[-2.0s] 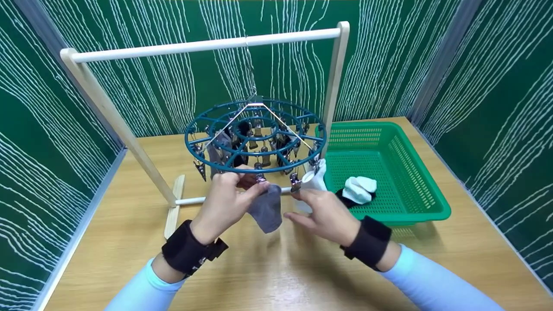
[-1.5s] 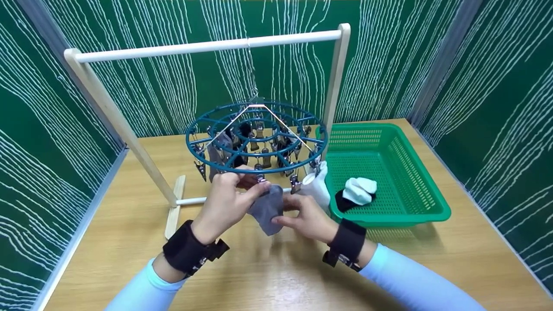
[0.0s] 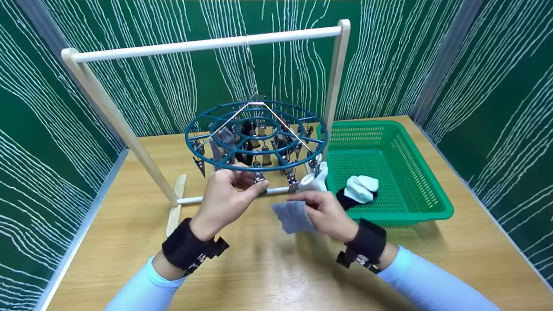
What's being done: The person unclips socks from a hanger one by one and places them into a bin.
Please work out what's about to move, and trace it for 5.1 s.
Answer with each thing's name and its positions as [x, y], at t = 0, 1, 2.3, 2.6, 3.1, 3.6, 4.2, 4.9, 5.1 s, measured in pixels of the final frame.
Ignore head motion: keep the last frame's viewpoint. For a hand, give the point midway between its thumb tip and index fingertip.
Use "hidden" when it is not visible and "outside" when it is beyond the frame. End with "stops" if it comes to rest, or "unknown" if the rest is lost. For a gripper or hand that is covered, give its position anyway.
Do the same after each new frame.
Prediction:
gray sock: [295, 217] [355, 176] [365, 162] [354, 167] [343, 174] [349, 177] stops
left hand: [277, 181] [274, 178] [272, 176] [273, 177] [271, 177] [271, 177] [269, 178] [265, 177] [264, 181]
right hand: [304, 202] [366, 158] [381, 146] [370, 161] [360, 173] [358, 155] [352, 141] [327, 148] [327, 148]

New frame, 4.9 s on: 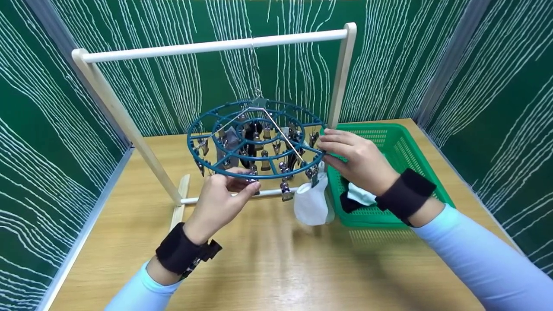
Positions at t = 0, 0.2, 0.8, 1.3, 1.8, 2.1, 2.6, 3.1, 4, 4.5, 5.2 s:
left hand: [269, 178] [268, 181] [253, 178] [254, 162] [237, 160] [225, 157] [219, 155] [227, 167] [278, 181] stops
right hand: [332, 150] [331, 150] [332, 145] [326, 148] [325, 146] [325, 147] [324, 150] [322, 149] [323, 149] [323, 151] [322, 183]

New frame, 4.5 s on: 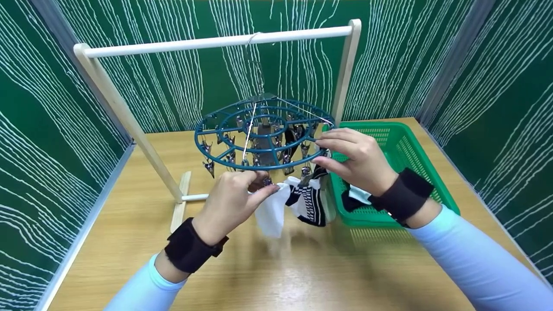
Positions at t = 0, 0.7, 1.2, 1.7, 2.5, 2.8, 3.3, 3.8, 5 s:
white sock: [272, 211] [272, 211] [272, 211] [266, 206] [268, 205] [270, 209] [287, 233] [321, 205] [377, 158]
left hand: [285, 183] [282, 182] [280, 182] [281, 181] [278, 180] stops
right hand: [325, 150] [323, 183] [300, 209] [284, 218] [282, 215] [286, 221] [303, 222] [340, 193] [390, 149]

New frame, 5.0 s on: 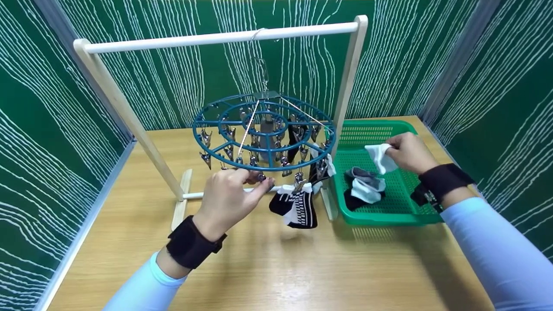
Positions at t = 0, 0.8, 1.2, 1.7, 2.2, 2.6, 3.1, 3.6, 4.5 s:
white sock: [381, 157] [370, 168] [363, 176] [367, 176] [373, 174] stops
left hand: [277, 180] [279, 181] [278, 181] [277, 180] [277, 180] [277, 181] [277, 180] [274, 182] [281, 163]
right hand: [393, 148] [385, 160] [377, 168] [381, 165] [370, 147] [363, 141] [342, 150] [332, 153] [327, 151]

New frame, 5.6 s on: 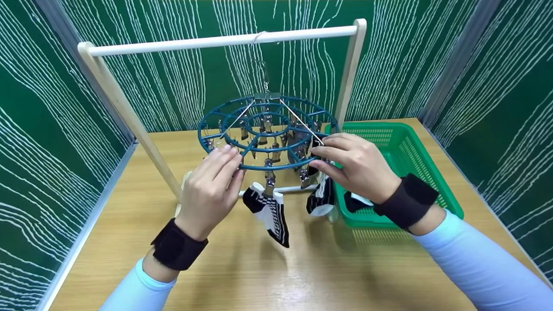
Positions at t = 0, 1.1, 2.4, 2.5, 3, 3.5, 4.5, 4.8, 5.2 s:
black and white checkered sock: [270, 213] [270, 213] [270, 213] [270, 213] [270, 213] [278, 210] [281, 216] [281, 216] [291, 226]
left hand: [252, 160] [285, 183] [287, 182] [287, 182] [287, 180] [288, 181] [288, 187] stops
right hand: [322, 157] [321, 160] [333, 174] [332, 183] [313, 208] [293, 219] [291, 220] [293, 221] [303, 217]

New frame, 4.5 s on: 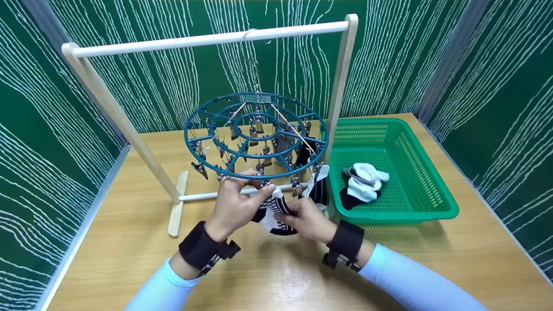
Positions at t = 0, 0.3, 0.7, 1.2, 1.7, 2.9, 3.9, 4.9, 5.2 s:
black and white checkered sock: [276, 215] [275, 216] [286, 225] [302, 240] [331, 232] [388, 148] [364, 178] stops
right hand: [287, 219] [290, 219] [299, 215] [305, 217] [333, 204] [403, 129] [378, 167] [374, 152] [370, 141]

